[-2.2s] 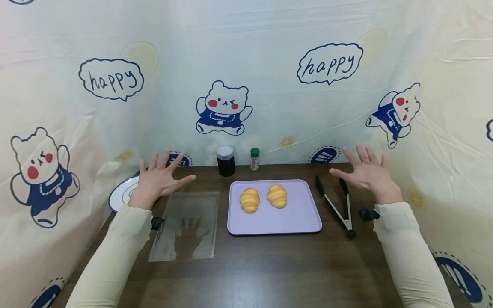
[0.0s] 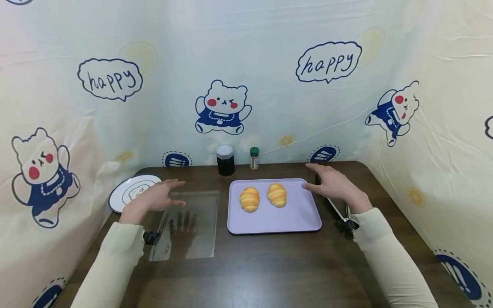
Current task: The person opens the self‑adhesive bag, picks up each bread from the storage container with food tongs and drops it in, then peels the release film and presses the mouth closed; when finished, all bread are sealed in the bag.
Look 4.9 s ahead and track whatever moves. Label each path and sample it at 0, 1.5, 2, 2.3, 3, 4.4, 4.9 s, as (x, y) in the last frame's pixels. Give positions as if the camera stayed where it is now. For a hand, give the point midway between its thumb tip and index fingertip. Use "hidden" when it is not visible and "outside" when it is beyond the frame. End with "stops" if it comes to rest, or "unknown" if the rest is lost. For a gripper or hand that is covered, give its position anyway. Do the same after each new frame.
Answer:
left hand: (178, 193) (176, 208) (174, 210) (173, 210) (171, 214) (171, 217) (171, 210)
right hand: (298, 175) (234, 204) (218, 213) (210, 219) (206, 230) (204, 229) (210, 216)

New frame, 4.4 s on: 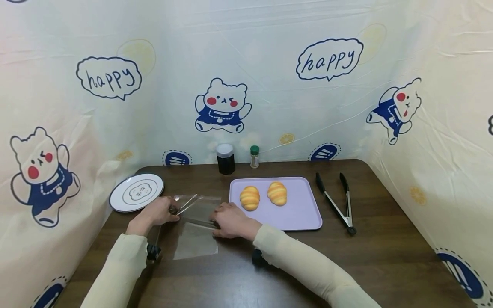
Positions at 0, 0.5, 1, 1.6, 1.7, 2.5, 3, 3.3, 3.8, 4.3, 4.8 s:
clear plastic bag: (190, 225) (191, 224) (193, 223) (187, 232) (187, 232) (183, 222) (196, 223) (200, 224) (203, 224) (209, 222) (213, 220)
left hand: (171, 216) (171, 209) (177, 205) (176, 218) (174, 218) (169, 205) (190, 203) (196, 205) (201, 205) (216, 204) (223, 201)
right hand: (204, 228) (210, 215) (223, 200) (225, 200) (225, 200) (228, 198) (226, 198) (222, 207) (221, 204) (224, 201) (224, 200)

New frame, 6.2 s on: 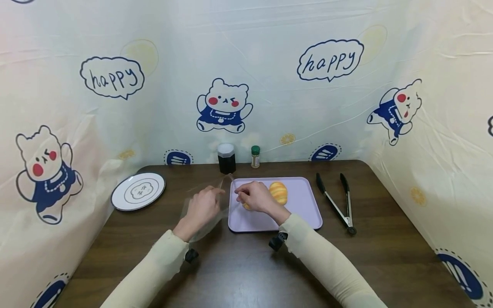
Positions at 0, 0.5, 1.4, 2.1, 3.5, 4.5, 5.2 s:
black and steel food tongs: (340, 205) (340, 205) (340, 205) (340, 205) (340, 205) (342, 198) (336, 190)
right hand: (229, 194) (232, 192) (232, 193) (232, 193) (316, 190) (338, 206) (334, 196)

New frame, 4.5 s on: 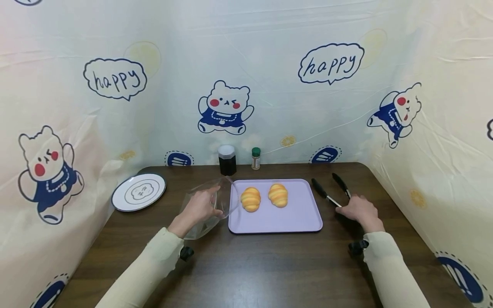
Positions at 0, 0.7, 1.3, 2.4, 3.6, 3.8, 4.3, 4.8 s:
black and steel food tongs: (343, 200) (337, 192) (312, 191) (285, 198) (284, 192) (283, 190) (277, 190) (268, 196)
small golden croissant bread: (250, 199) (250, 199) (250, 199) (250, 199) (250, 189) (248, 186) (238, 186) (229, 197)
right hand: (338, 208) (334, 198) (309, 194) (279, 201) (281, 194) (280, 192) (274, 192) (264, 198)

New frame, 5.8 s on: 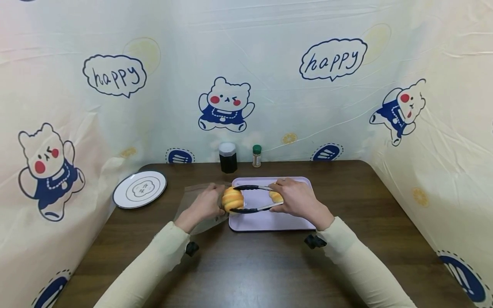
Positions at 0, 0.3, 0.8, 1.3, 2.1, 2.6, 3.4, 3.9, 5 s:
right hand: (263, 200) (262, 201) (261, 202) (259, 203) (259, 206) (258, 206) (258, 204) (254, 204) (253, 207)

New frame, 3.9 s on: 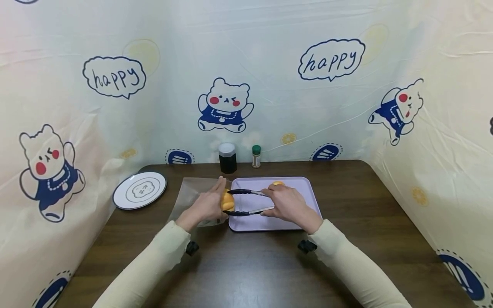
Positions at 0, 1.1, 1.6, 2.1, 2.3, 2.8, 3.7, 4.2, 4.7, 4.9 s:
black and steel food tongs: (260, 202) (258, 204) (258, 206) (253, 207) (252, 205) (253, 204) (275, 199) (300, 192) (308, 194) (308, 194)
small golden croissant bread: (226, 202) (227, 204) (225, 204) (218, 199) (214, 197) (215, 196) (220, 204) stops
right hand: (254, 204) (253, 207) (252, 208) (248, 208) (247, 207) (247, 206) (272, 201) (296, 193) (306, 194) (306, 194)

